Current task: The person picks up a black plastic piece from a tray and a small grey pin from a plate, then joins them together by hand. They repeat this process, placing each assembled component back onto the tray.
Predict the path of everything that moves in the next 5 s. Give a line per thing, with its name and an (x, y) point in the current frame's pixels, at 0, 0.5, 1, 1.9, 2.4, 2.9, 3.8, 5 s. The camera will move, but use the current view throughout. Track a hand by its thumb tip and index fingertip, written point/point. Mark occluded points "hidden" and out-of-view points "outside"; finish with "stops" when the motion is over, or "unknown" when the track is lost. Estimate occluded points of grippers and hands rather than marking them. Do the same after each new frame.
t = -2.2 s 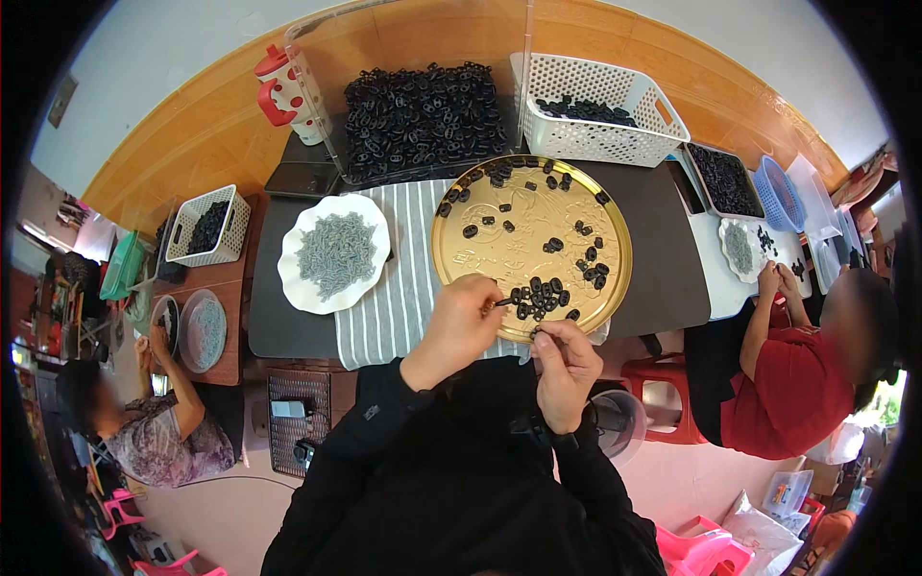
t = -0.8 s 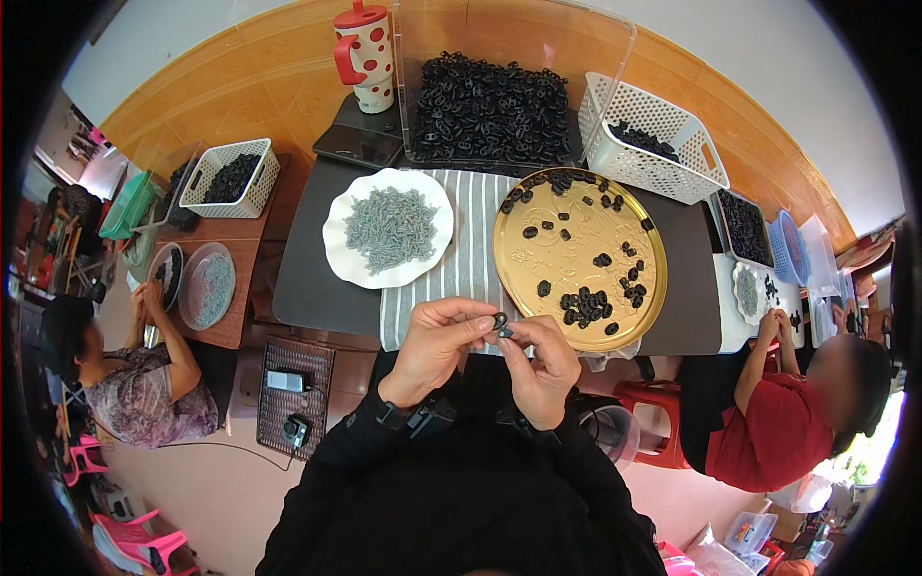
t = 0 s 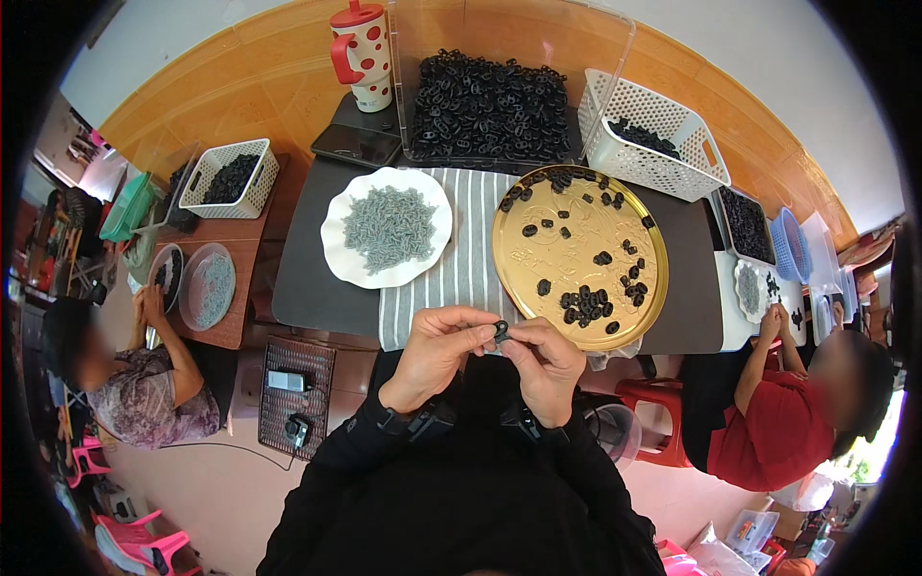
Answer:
black oval plastic shell: (501, 328) (500, 335) (495, 339) (498, 344) (499, 346) (699, 108) hidden hidden
left hand: (487, 329)/(496, 318) (489, 340)/(499, 327) (491, 356)/(499, 329) (491, 357)/(501, 332) (493, 356)/(500, 336) (438, 297)/(440, 277) (442, 288)/(445, 263) (484, 303)/(489, 287)
right hand: (508, 341)/(510, 332) (506, 347)/(508, 340) (500, 351)/(505, 348) (498, 357)/(502, 335) (500, 354)/(503, 341) (711, 152)/(706, 139) (555, 297)/(550, 286) (544, 315)/(537, 300)

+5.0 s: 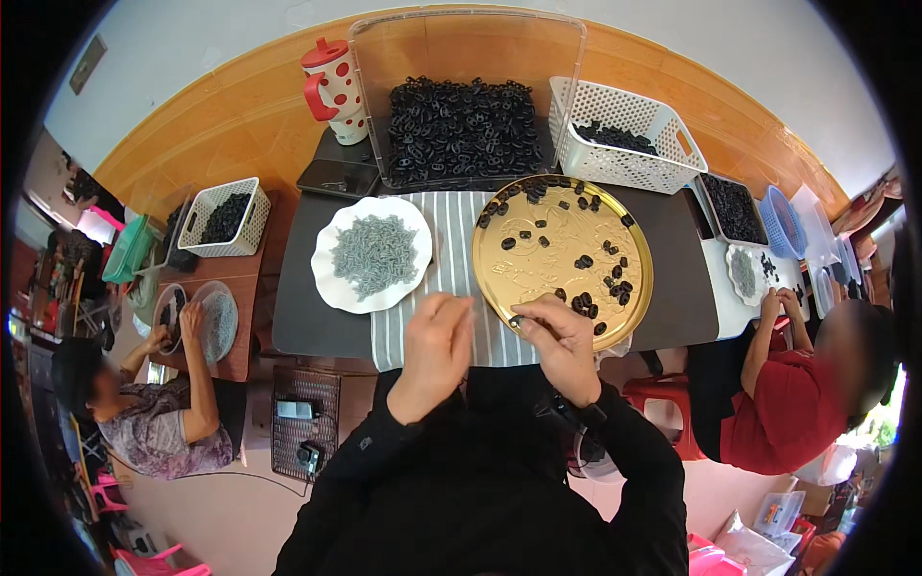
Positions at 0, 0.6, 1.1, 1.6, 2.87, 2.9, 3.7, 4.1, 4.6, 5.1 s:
small black plastic insert: (516, 320) (498, 328) (514, 331) (506, 335) (498, 343) (497, 343) (470, 339) (458, 330) (466, 332) (471, 333)
small grey pin: hidden hidden hidden (357, 282) (369, 279) (368, 279) (429, 314) (450, 326) (456, 327) (464, 332)
left hand: (468, 318)/(471, 302) (490, 332)/(494, 326) (406, 296)/(402, 287) (364, 281)/(362, 279) (368, 284)/(369, 268) (368, 284)/(369, 268) (424, 320)/(427, 301) (447, 333)/(454, 315) (447, 331)/(459, 318) (460, 337)/(463, 327)
right hand: (527, 323)/(517, 310) (504, 336)/(499, 326) (521, 332)/(517, 326) (513, 336)/(510, 330) (505, 344)/(500, 337) (505, 344)/(500, 337) (476, 340)/(472, 332) (465, 331)/(460, 327) (468, 335)/(467, 335) (475, 337)/(476, 337)

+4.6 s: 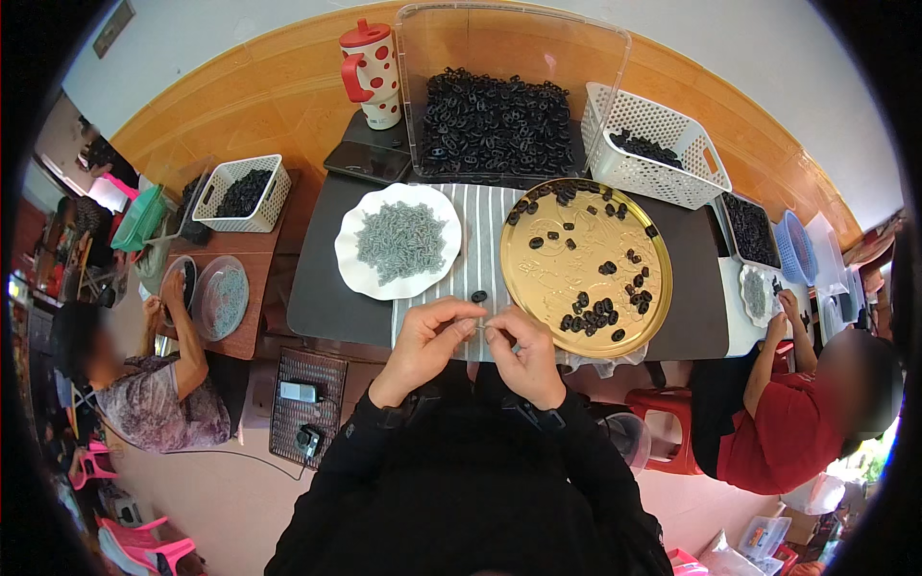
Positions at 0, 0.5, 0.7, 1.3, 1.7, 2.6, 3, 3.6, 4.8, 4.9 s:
small black plastic insert: (488, 327) (493, 328) (498, 329) (505, 330) (511, 328) (521, 340) (611, 332) (599, 339) (512, 344) (510, 345)
small grey pin: (480, 321) (487, 326) (493, 330) (499, 332) (505, 332) (517, 336) hidden hidden (505, 347) (503, 348)
black oval plastic shell: hidden hidden hidden hidden hidden hidden (566, 321) hidden (505, 324) (504, 326)
left hand: (471, 324)/(483, 312) (482, 331)/(487, 321) (487, 332)/(492, 327) (489, 330)/(496, 324) (495, 335)/(503, 327) (513, 353)/(519, 339) (528, 314)/(531, 304) (549, 318)/(554, 308) (493, 332)/(499, 315) (493, 333)/(499, 317)
right hand: (491, 330)/(490, 330) (497, 332)/(498, 332) (500, 334)/(500, 333) (508, 337)/(513, 327) (515, 334)/(519, 324) (526, 343)/(526, 335) (604, 344)/(617, 324) (595, 348)/(606, 330) (512, 352)/(521, 342) (512, 353)/(521, 343)

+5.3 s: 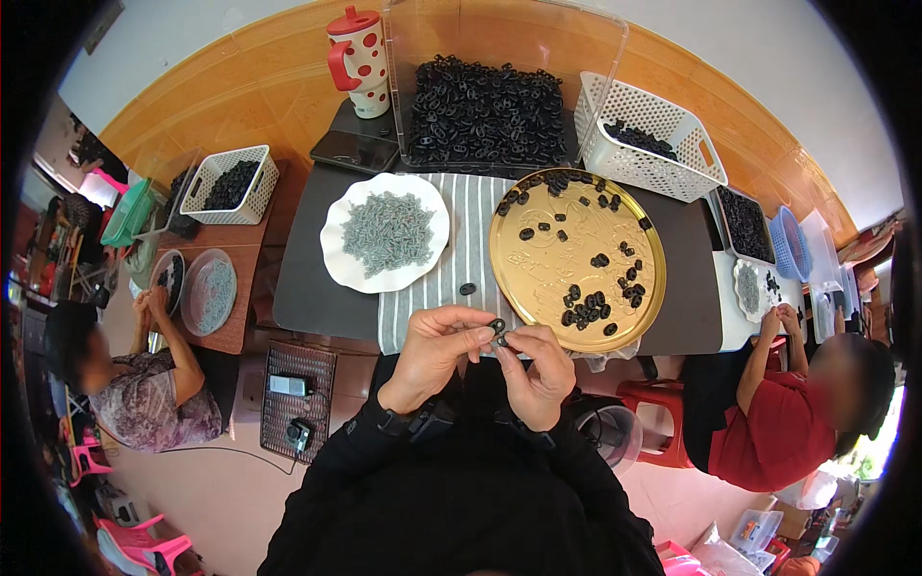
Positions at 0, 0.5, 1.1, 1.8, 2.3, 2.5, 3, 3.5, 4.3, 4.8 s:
black oval plastic shell: (497, 325) (499, 332) (502, 331) (497, 336) (500, 338) (500, 337) (497, 339) (496, 348) (500, 357) (663, 99)
left hand: (486, 331)/(492, 315) (491, 338)/(498, 323) (500, 351)/(503, 324) (493, 350)/(499, 325) (496, 354)/(499, 325) (496, 351)/(500, 323) (494, 355)/(501, 324) (492, 359)/(500, 332) (493, 362)/(503, 347) (459, 331)/(465, 319)
right hand: (502, 346)/(511, 336) (510, 342)/(511, 336) (518, 340)/(520, 338) (509, 344)/(510, 337) (509, 347)/(511, 340) (509, 347)/(511, 334) (505, 350)/(506, 330) (501, 358)/(503, 342) (510, 357)/(515, 350) (644, 162)/(637, 154)

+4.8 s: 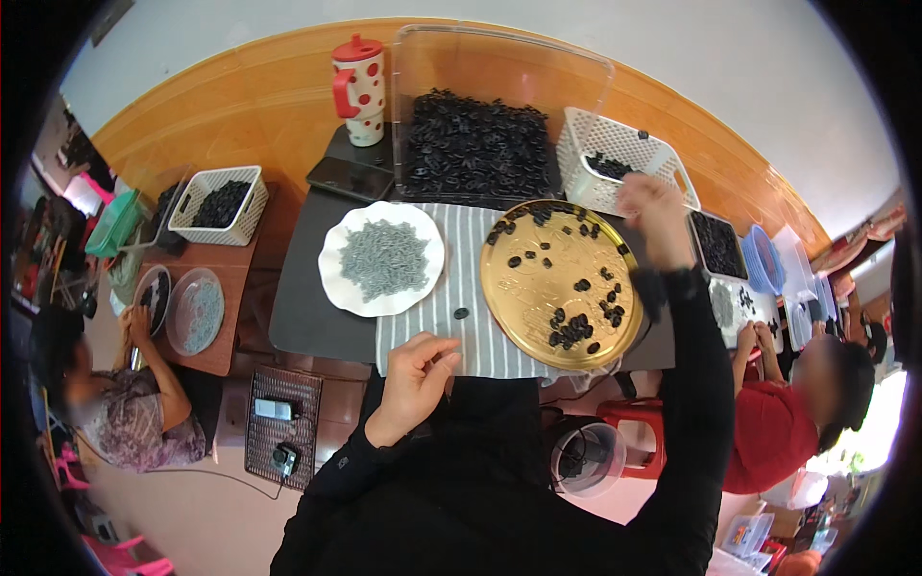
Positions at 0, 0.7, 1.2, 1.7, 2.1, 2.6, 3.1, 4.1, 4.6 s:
small grey pin: hidden hidden hidden hidden hidden (450, 332) (476, 358) (488, 356) (488, 368)
left hand: (454, 354)/(459, 342) (433, 343)/(434, 331) (443, 344)/(444, 334) (428, 337)/(426, 326) (434, 331)/(432, 327) (439, 337)/(441, 333) (471, 356)/(476, 356) (481, 356)/(486, 356) (484, 368)/(487, 365)
right hand: (623, 194)/(617, 187) (466, 355)/(463, 346) (563, 318)/(559, 314) (562, 328)/(560, 323) (562, 314)/(559, 312) (558, 324)/(553, 319) (493, 356)/(486, 345) (500, 357)/(499, 346) (498, 364)/(496, 356)

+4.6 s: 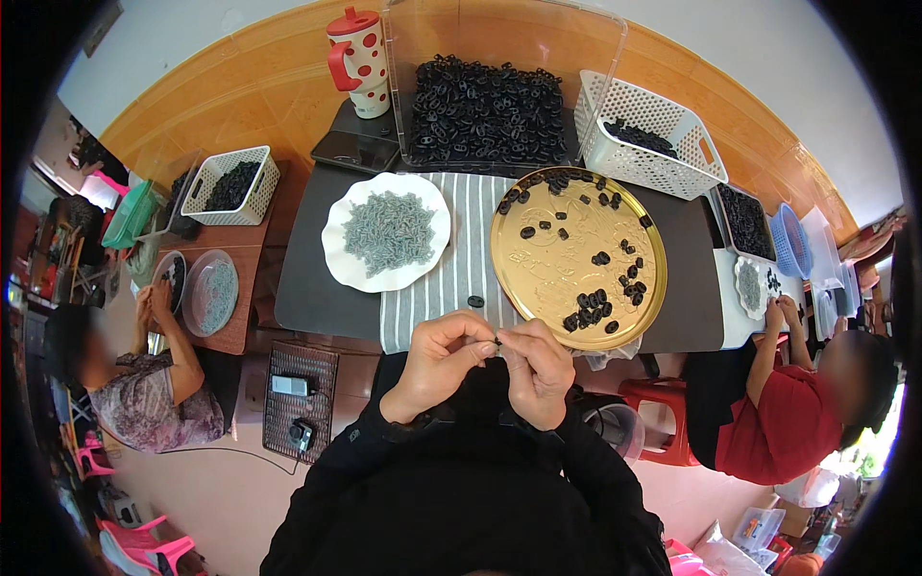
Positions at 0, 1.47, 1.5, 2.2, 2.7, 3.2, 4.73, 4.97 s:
black oval plastic shell: (475, 301) (475, 301) (475, 301) (475, 301) (471, 302) hidden (494, 331) (494, 327)
small black plastic insert: (498, 341) (502, 341) (502, 341) (515, 334) (532, 333) (526, 330) (498, 341) (499, 334)
left hand: (491, 345)/(494, 342) (493, 338)/(496, 345) (493, 339)/(496, 345) (488, 341)/(491, 324) (468, 311)/(476, 296) (461, 322)/(477, 309) (485, 328)/(493, 339) (483, 326)/(489, 334)
right hand: (507, 341)/(503, 332) (511, 341)/(510, 329) (510, 341)/(510, 330) (523, 339)/(525, 329) (526, 343)/(536, 327) (522, 339)/(530, 326) (497, 343)/(507, 333) (500, 341)/(506, 328)

